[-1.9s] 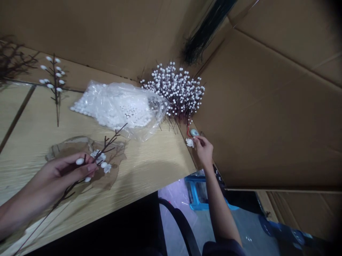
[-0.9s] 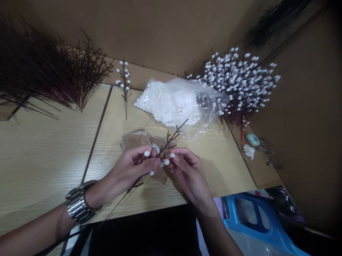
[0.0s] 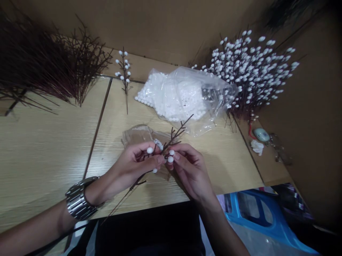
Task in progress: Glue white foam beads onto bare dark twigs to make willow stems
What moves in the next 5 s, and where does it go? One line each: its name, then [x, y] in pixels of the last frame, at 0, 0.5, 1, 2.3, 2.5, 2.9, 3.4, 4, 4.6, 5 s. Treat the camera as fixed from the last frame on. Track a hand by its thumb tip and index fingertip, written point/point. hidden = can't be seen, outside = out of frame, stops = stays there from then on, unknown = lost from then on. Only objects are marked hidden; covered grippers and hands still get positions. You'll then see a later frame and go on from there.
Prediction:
white foam bead: [172, 152] [172, 152] [171, 152] [171, 155] [171, 154] [171, 155] [170, 156] [169, 157] stops
right hand: [173, 153]/[172, 150] [173, 154]/[172, 150] [173, 154]/[171, 150] [172, 158]/[172, 151] [171, 157]/[172, 152] [170, 159]/[172, 152] [169, 161]/[172, 154] [169, 160]/[172, 155] stops

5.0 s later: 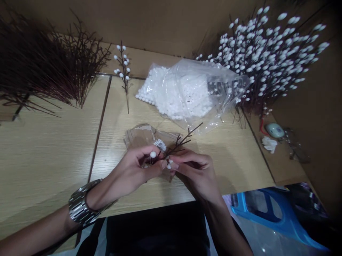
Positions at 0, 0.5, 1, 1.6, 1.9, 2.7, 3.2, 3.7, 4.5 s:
dark branching twig with white beads: [160, 161] [160, 161] [159, 159] [175, 189] [169, 187] [171, 183] [162, 174] stops
white foam bead: [170, 161] [170, 162] [172, 162] [184, 188] hidden hidden hidden hidden hidden
left hand: [168, 164]/[161, 168] [168, 162]/[161, 167] [168, 158]/[161, 165] [172, 181]/[174, 174] [166, 174]/[175, 160] [175, 173]/[170, 175] [166, 163]/[161, 167] [163, 164]/[158, 168] [165, 163]/[161, 166]
right hand: [172, 165]/[174, 161] [170, 166]/[172, 160] [200, 143]/[196, 138] [246, 134]/[237, 133] [224, 125]/[218, 133] [205, 99]/[196, 95] [192, 95]/[189, 99] [179, 157]/[168, 152] [179, 151]/[173, 150]

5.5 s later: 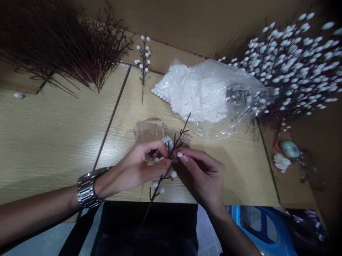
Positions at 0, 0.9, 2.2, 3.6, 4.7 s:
white foam bead: [180, 154] [176, 156] [177, 156] [176, 154] [173, 149]
left hand: [173, 162]/[166, 165] [174, 163]/[168, 165] [175, 160]/[175, 166] [174, 155]/[171, 163] [169, 149]/[168, 159]
right hand: [180, 158]/[181, 151] [178, 159]/[177, 154] [181, 158]/[176, 155] [214, 104]/[207, 102] [207, 100]/[203, 101]

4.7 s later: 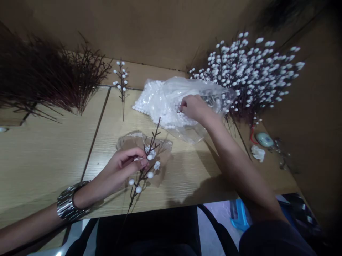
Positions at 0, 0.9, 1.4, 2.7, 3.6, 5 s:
white foam bead: hidden hidden hidden hidden [178, 137] [156, 161]
right hand: [183, 108]/[180, 109] [160, 160]/[152, 163] [161, 161]/[151, 163] [159, 162]/[152, 164] [176, 139]/[175, 135] [160, 162]/[152, 162]

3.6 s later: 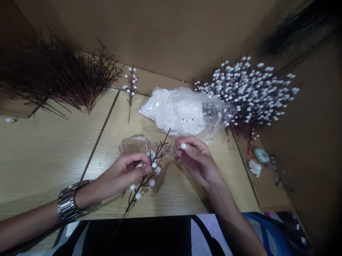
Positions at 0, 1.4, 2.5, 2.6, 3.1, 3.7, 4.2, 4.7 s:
dark branching twig with white beads: [145, 176] [141, 177] [147, 187] [146, 188] [144, 191] [151, 192] [144, 183] [140, 180]
white foam bead: [154, 165] [152, 163] [156, 177] [156, 179] [148, 182] hidden hidden hidden
white foam bead: [183, 146] [158, 167] [182, 145] [183, 143] [191, 154] [174, 159] [177, 157] [159, 165]
left hand: [153, 166]/[150, 174] [150, 164]/[148, 172] [156, 177]/[148, 183] [156, 179]/[149, 185] [140, 161]/[156, 172] [151, 178]/[150, 166] [155, 170]/[149, 173] [153, 169]/[147, 174]
right hand: [181, 147]/[181, 144] [162, 168]/[154, 167] [181, 149]/[181, 142] [182, 147]/[181, 140] [192, 156]/[189, 152] [175, 163]/[176, 157] [176, 159]/[177, 155] [159, 167]/[158, 163]

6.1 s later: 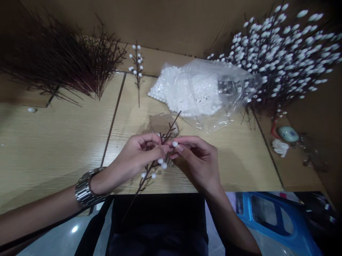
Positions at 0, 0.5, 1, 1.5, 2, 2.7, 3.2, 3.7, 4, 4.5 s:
dark branching twig with white beads: [153, 162] [155, 162] [159, 161] [173, 163] [174, 166] hidden hidden outside [321, 177] [321, 177]
white foam bead: [175, 144] [175, 145] [174, 146] [176, 144] [174, 147] [283, 181] hidden hidden hidden hidden
crumpled white tissue: [280, 147] [280, 147] [280, 147] [280, 147] [280, 147] [280, 147] [280, 147] [280, 147] [280, 147] [279, 139]
right hand: [175, 147]/[175, 142] [175, 147]/[174, 142] [174, 149]/[173, 144] [178, 147]/[176, 142] [177, 149]/[173, 144] [302, 146]/[300, 149] [325, 186]/[311, 186] [220, 154]/[213, 155] [280, 149]/[267, 144] [289, 150]/[276, 150]

